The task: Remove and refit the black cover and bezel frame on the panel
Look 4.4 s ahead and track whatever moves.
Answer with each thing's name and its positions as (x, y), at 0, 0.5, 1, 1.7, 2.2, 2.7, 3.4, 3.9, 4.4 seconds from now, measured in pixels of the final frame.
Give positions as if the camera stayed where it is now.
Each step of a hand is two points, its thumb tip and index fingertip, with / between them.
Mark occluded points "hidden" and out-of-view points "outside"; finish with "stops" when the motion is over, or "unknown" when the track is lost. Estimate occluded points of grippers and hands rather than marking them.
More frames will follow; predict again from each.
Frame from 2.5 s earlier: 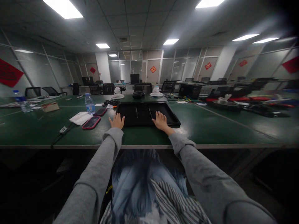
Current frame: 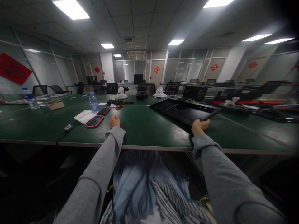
black plastic monitor back cover: (181, 111) (215, 116) (218, 117) stops
black rectangular bezel frame: (181, 110) (215, 114) (184, 111) (152, 108) (150, 115) stops
right hand: (200, 122)/(207, 120) (222, 123)/(231, 110) unknown

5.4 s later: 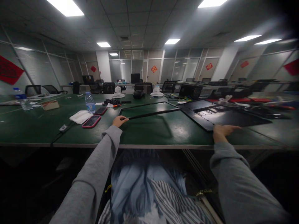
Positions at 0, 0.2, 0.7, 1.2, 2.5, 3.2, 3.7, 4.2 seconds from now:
black plastic monitor back cover: (213, 113) (213, 113) (195, 111) (152, 113) stops
black rectangular bezel frame: (150, 110) (150, 108) (147, 101) (150, 101) (151, 112) stops
left hand: (128, 119)/(126, 119) (127, 118)/(126, 118) (127, 115)/(125, 115) (128, 116)/(126, 115) (132, 121)/(129, 120) (121, 118)/(120, 118) stops

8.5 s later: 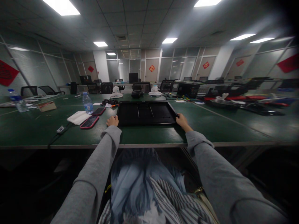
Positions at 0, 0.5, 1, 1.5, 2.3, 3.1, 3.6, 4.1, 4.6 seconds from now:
black plastic monitor back cover: (147, 113) (147, 113) (145, 113) (146, 114) hidden (209, 113) stops
black rectangular bezel frame: (147, 113) (147, 113) (145, 113) (146, 112) hidden (184, 100) (153, 100) (145, 114) (145, 115)
left hand: (116, 116)/(116, 118) (116, 116)/(115, 118) (115, 116)/(113, 117) (115, 116)/(111, 116) (115, 117)/(112, 117) (114, 116)/(112, 117) (116, 115)/(111, 113) (117, 118)/(118, 119) (117, 120)/(116, 120)

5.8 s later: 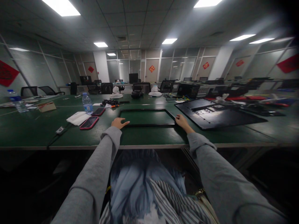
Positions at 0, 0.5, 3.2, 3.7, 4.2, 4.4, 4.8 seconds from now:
black plastic monitor back cover: (210, 113) (210, 113) (153, 113) (151, 113) stops
black rectangular bezel frame: (146, 118) (146, 118) (145, 99) (150, 108) (149, 110) stops
left hand: (129, 122)/(125, 120) (130, 126)/(127, 121) (124, 115)/(121, 116) (128, 119)/(124, 118) (129, 121)/(126, 120) (129, 122)/(127, 120) (123, 118)/(121, 114)
right hand: (176, 119)/(176, 115) (176, 119)/(176, 115) (171, 117)/(171, 112) unknown

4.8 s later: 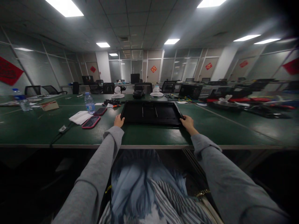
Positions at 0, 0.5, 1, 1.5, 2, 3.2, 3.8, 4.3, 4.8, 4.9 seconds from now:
black plastic monitor back cover: (151, 113) (148, 114) (148, 114) (147, 114) (147, 114) hidden (167, 109) (211, 111) stops
black rectangular bezel frame: (151, 113) (148, 114) (148, 114) (147, 112) (147, 113) hidden (168, 108) (211, 109) (198, 103) (183, 102)
left hand: (124, 118)/(123, 114) (120, 119)/(119, 116) (120, 119)/(119, 118) (119, 118)/(118, 116) (119, 119)/(118, 117) (114, 116)/(110, 116) (115, 116)/(112, 116) stops

